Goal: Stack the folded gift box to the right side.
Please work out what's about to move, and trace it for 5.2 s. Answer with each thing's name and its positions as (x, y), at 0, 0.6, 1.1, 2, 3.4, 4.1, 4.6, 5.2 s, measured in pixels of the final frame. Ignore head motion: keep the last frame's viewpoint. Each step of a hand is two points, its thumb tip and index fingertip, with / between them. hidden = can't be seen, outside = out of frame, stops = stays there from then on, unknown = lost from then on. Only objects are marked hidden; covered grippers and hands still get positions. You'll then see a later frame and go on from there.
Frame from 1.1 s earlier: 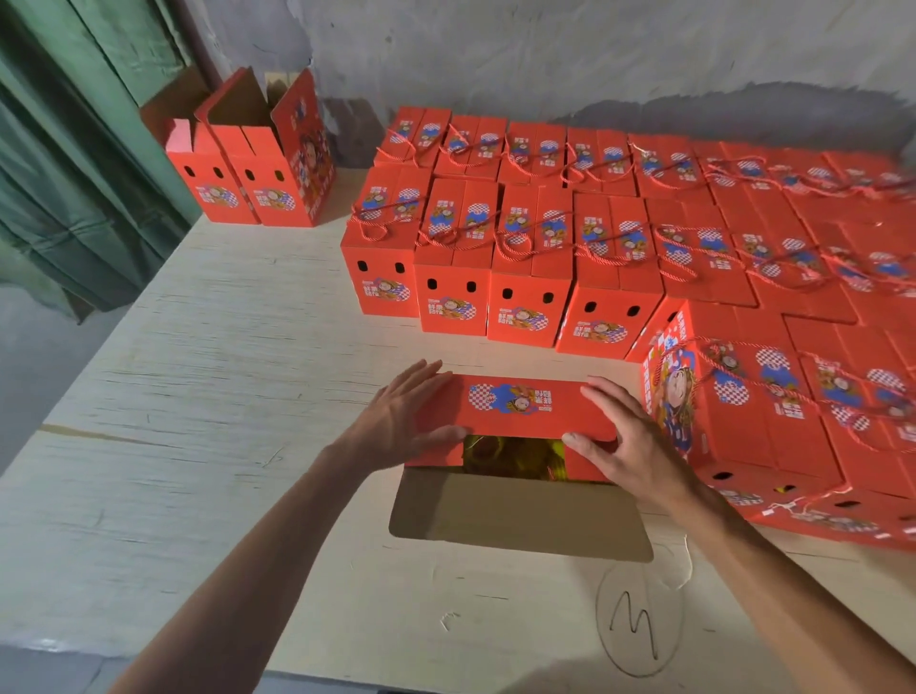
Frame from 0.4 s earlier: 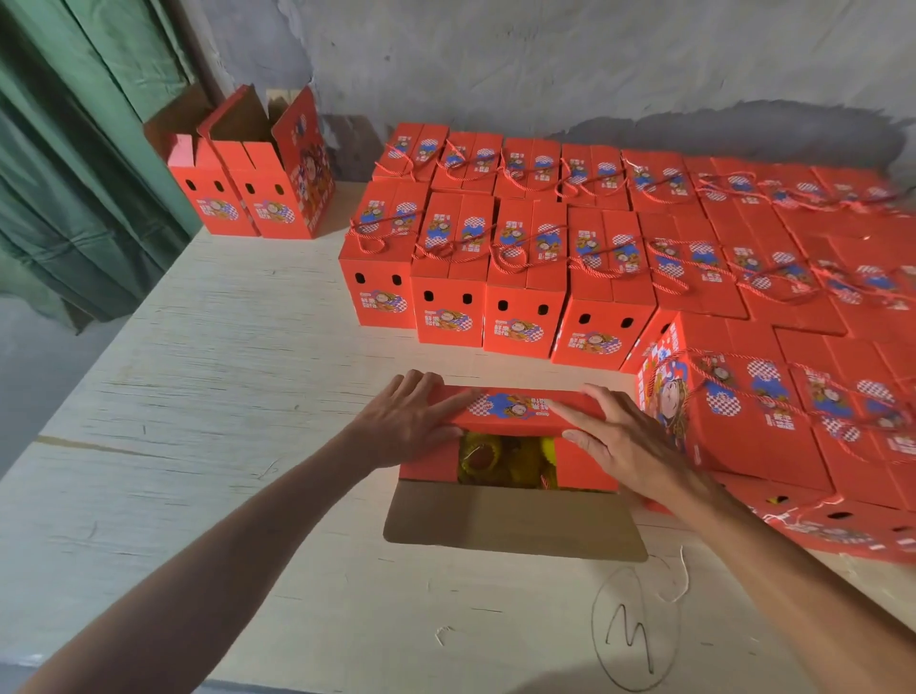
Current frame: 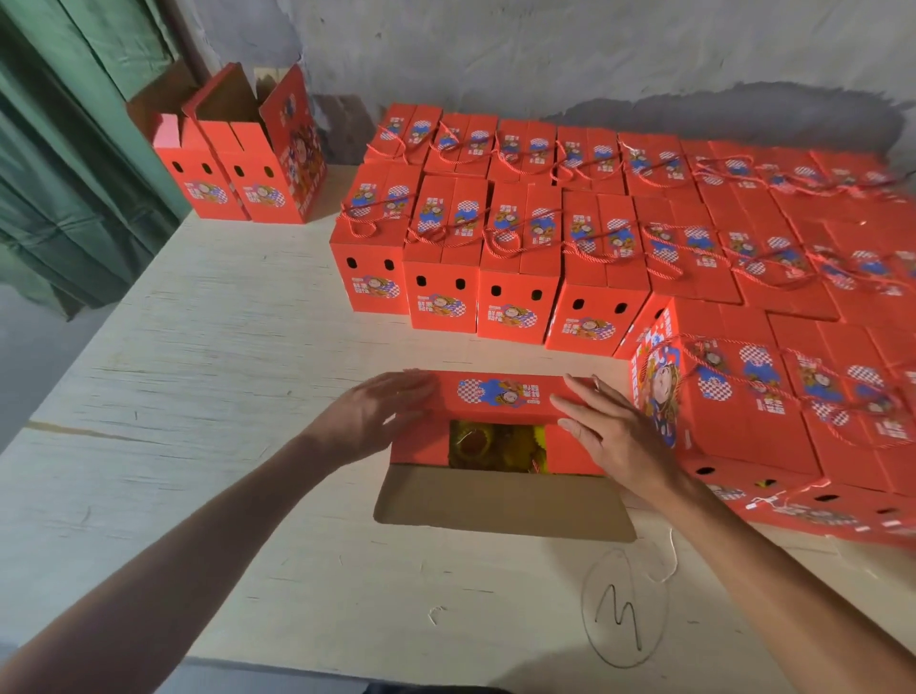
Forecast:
left hand: (417, 413)/(428, 382) (420, 412)/(417, 411) (472, 439)/(444, 390) (411, 438)/(432, 426) (471, 414)/(458, 418) (474, 411)/(460, 415) (455, 408)/(413, 393) (447, 402)/(422, 398)
right hand: (567, 427)/(556, 396) (569, 425)/(570, 413) (559, 444)/(569, 415) (613, 455)/(583, 436) (552, 414)/(557, 422) (548, 409)/(556, 421) (552, 410)/(568, 402) (583, 412)/(584, 405)

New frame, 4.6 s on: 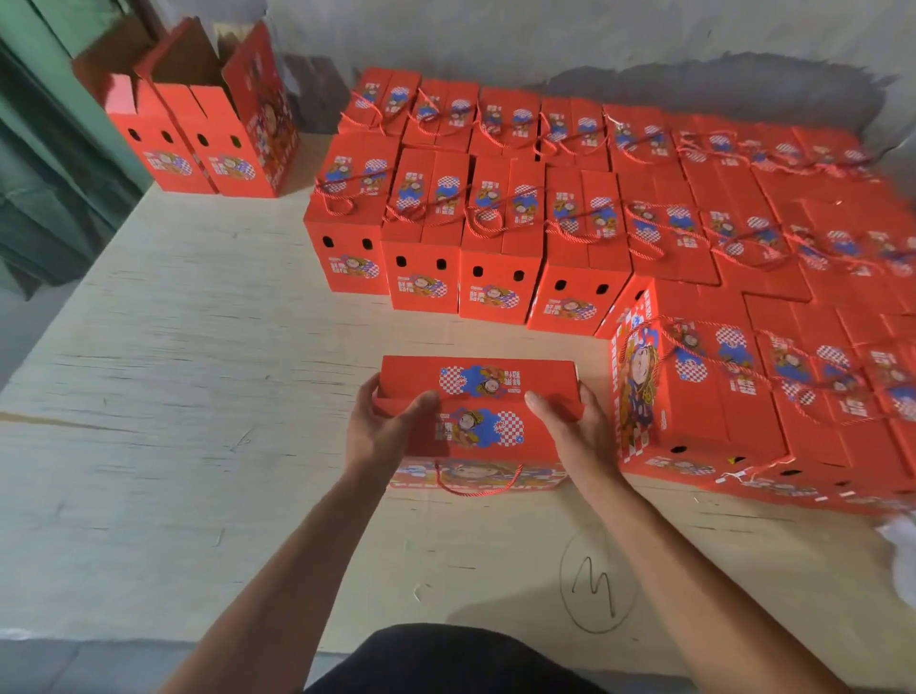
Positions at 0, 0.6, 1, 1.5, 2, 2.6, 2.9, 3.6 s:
red cardboard gift box with rope handles: (479, 419) (480, 420) (477, 409) (474, 408) (527, 403) (532, 415) (569, 395) (624, 372)
left hand: (436, 396)/(393, 379) (427, 389)/(402, 384) (428, 368)/(405, 362) (465, 415)/(459, 425) (499, 374)/(481, 403) (523, 319)/(531, 339) (549, 334)/(554, 345) (598, 323)/(590, 310)
right hand: (532, 396)/(548, 386) (562, 396)/(564, 388) (547, 385)/(578, 357) (543, 368)/(563, 374) (559, 386)/(561, 392) (531, 290)/(504, 347) (593, 263)/(586, 300) (656, 240)/(640, 282)

